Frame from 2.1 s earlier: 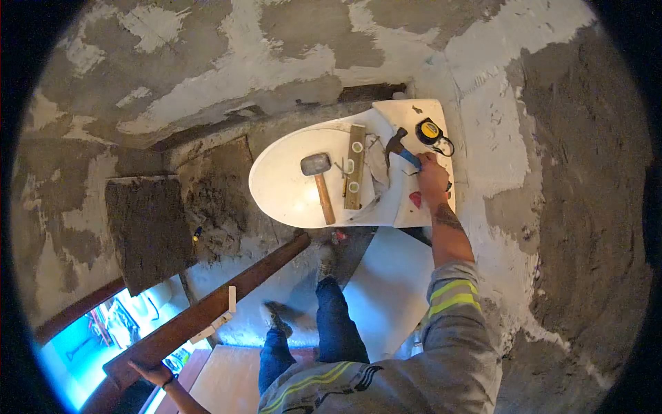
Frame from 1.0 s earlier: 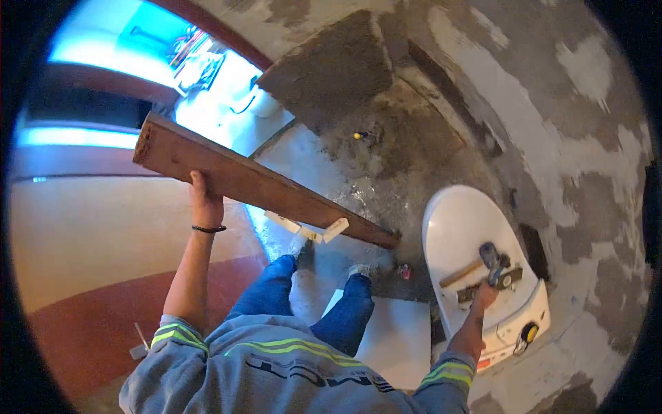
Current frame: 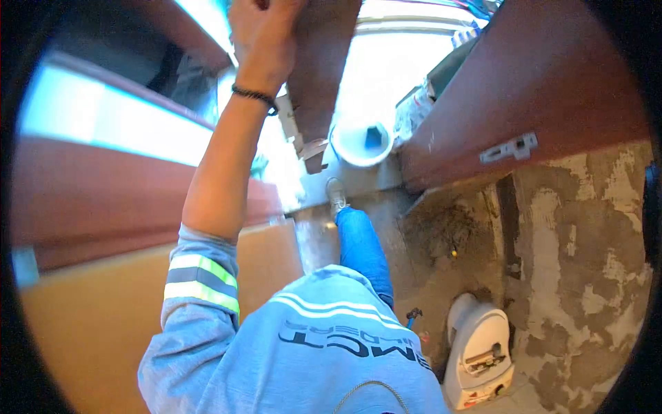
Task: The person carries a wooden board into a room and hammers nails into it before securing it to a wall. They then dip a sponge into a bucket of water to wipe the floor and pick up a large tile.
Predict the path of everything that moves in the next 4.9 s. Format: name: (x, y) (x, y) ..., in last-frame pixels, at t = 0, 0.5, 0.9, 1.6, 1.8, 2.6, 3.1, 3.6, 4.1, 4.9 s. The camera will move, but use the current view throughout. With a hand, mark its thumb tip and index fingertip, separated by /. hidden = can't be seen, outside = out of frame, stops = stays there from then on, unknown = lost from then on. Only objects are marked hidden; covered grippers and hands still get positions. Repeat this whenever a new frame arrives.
long wooden board: (321, 72) outside (298, 23) (325, 101) (329, 103) (353, 74) (353, 74) (366, 72) (355, 74) (368, 72)
blue-handled claw hammer: (411, 321) (384, 201) (373, 86) (365, 61) (364, 66) (366, 56) (387, 64) (392, 67) (402, 57) (397, 60)
small square wood piece: (325, 167) (338, 1) (378, 0) (392, 61) (395, 66) (390, 60) (390, 60) (392, 62) (392, 68) (419, 63)
metal nail: hidden hidden hidden hidden (359, 67) (361, 54) (377, 61) (391, 64) stops
left hand: outside outside (234, 2)/(241, 5) (242, 86)/(250, 88) (249, 89)/(255, 94) (361, 52)/(363, 52) (378, 59)/(378, 60) (391, 64)/(391, 64) (387, 66)/(389, 66) (392, 65)/(394, 65)
right hand: (394, 331)/(394, 332) (372, 213)/(375, 216) (358, 93)/(359, 96) (360, 64)/(360, 66) (359, 69)/(359, 71) (362, 58)/(366, 57) (381, 64)/(387, 66) (389, 68)/(386, 74) (396, 61)/(400, 63) (393, 61)/(389, 66)

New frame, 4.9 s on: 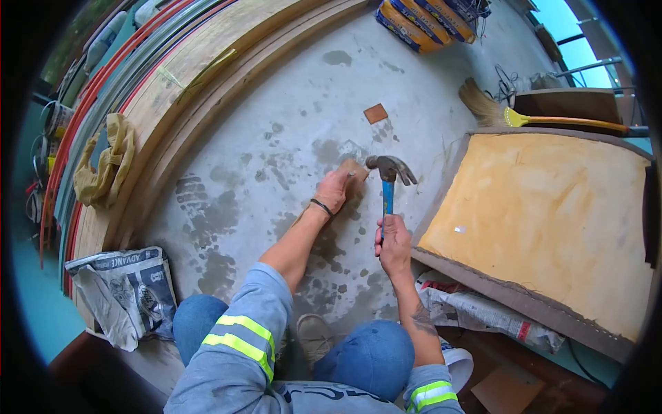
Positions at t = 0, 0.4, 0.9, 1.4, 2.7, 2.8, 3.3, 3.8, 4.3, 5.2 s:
long wooden board: (302, 219) (307, 215) (307, 217) (280, 255) (261, 281) (260, 282) (259, 281) (255, 284) (270, 284) (343, 204)
blue-handled claw hammer: (388, 194) (377, 197) (387, 199) (370, 198) (357, 221) (383, 229) (416, 268) (352, 223) (358, 261) (376, 270)
metal nail: (350, 175) (354, 176) hidden hidden (332, 207) (332, 207) (332, 207) hidden hidden hidden
metal nail: hidden hidden hidden (332, 204) (302, 228) (301, 229) (303, 228) (302, 228) (317, 202) (359, 137)
left hand: (346, 176)/(350, 170) (345, 177)/(351, 171) (348, 177)/(353, 173) (328, 203)/(333, 197) (295, 224)/(298, 213) (294, 227)/(298, 217) (295, 228)/(299, 217) (295, 226)/(299, 215) (225, 301)/(215, 278) (368, 159)/(350, 141)
right hand: (388, 213)/(380, 225) (379, 215)/(375, 226) (388, 216)/(377, 230) (371, 212)/(368, 224) (357, 238)/(351, 248) (380, 247)/(368, 251) (405, 276)/(386, 272) (358, 241)/(351, 253) (348, 271)/(350, 279) (367, 280)/(368, 289)

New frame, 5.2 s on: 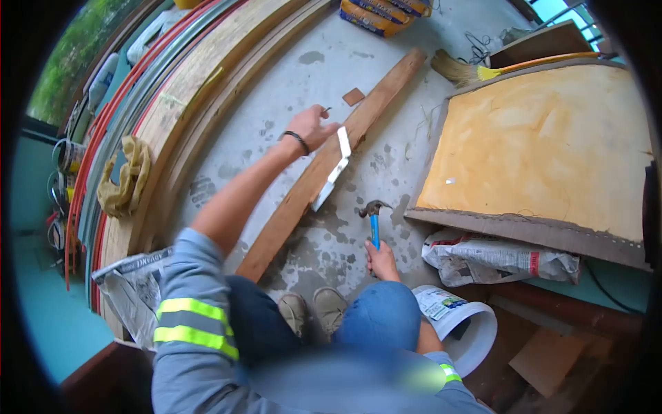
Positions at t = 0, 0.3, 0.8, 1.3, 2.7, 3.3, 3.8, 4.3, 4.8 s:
long wooden board: (326, 166) (323, 162) (346, 139) (343, 140) (337, 145) (345, 137) (383, 102) hidden hidden
blue-handled claw hammer: (374, 229) (357, 213) (337, 213) (334, 216) (333, 202) (335, 188) (388, 174) (385, 382) outside
metal nail: (327, 109) (311, 146) (293, 197) (295, 188) (303, 199) (303, 199) (316, 178) hidden hidden
left hand: (338, 124)/(322, 114) (274, 252)/(249, 232) (301, 207)/(290, 198) (288, 186)/(288, 183) (299, 220)/(277, 207) (302, 231)/(275, 208) (313, 226)/(282, 210) unknown
right hand: (367, 240)/(370, 249) (347, 221)/(349, 231) (334, 229)/(341, 238) (331, 230)/(339, 237) (335, 224)/(339, 228) (338, 205)/(340, 216) (363, 195)/(371, 206) (327, 371)/(283, 370) outside

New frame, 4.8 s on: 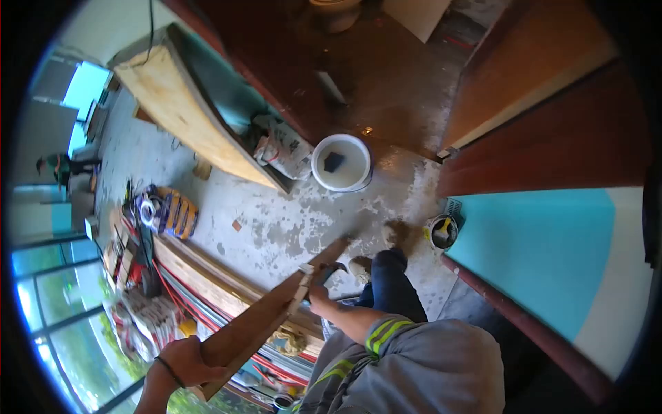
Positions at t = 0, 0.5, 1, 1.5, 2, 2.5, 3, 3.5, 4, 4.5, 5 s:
long wooden board: (274, 308) (349, 183) outside outside outside outside outside outside outside outside outside
blue-handled claw hammer: (324, 277) (402, 165) outside outside outside outside outside outside outside outside outside
left hand: (224, 368)/(194, 352) (266, 326)/(232, 277) (378, 135)/(340, 113) (347, 7)/outside outside outside outside outside outside outside outside
right hand: (305, 277)/(306, 279) (379, 164)/(379, 163) outside outside outside outside outside outside outside outside outside

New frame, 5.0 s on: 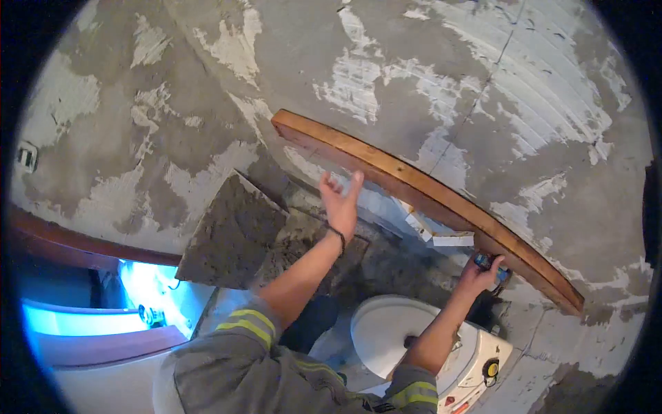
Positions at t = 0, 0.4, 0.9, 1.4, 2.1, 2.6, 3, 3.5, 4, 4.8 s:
long wooden board: (434, 199) (435, 195) (445, 201) (447, 208) (495, 236) (497, 233) (458, 212) (438, 205) (478, 222) (491, 229)
blue-handled claw hammer: (494, 269) (494, 263) (492, 263) (493, 265) (496, 271) (496, 270) (496, 268) (477, 262) (483, 262) (492, 272)
left hand: (363, 175)/(341, 165) (371, 153)/(362, 150) (373, 152)/(373, 151) (377, 156)/(373, 153) (390, 186)/(384, 152) (390, 172)/(380, 149) (375, 152)/(379, 151) (353, 149)/(355, 149) (350, 138)/(360, 138) (360, 147)/(363, 139)
right hand: (505, 255)/(500, 245) (506, 254)/(505, 244) (507, 255)/(506, 245) (506, 256)/(504, 245) (500, 255)/(499, 248) (501, 252)/(501, 244) (506, 254)/(501, 240) (489, 251)/(486, 239) (486, 245)/(485, 239) (497, 256)/(496, 249)

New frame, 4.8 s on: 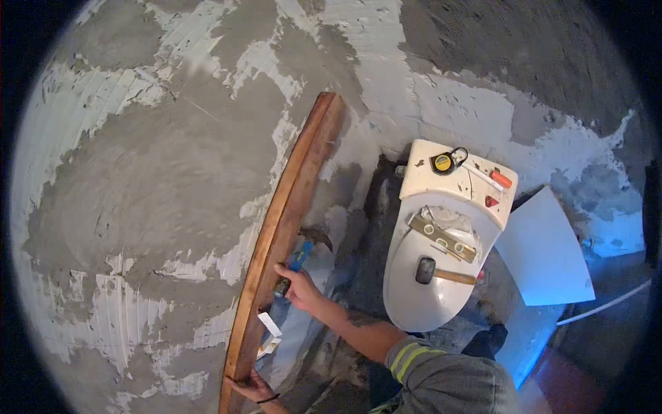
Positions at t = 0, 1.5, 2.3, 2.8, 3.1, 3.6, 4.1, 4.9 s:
long wooden board: (269, 254) (274, 241) (274, 240) (274, 241) (268, 261) (246, 329) stops
blue-handled claw hammer: (299, 257) (301, 253) (301, 253) (302, 253) (298, 254) (289, 268) stops
left hand: (228, 376)/(227, 365) (231, 373)/(227, 366) (237, 370)/(224, 370) (231, 374)/(227, 365) (238, 366)/(227, 361) (230, 380)/(231, 372) stops

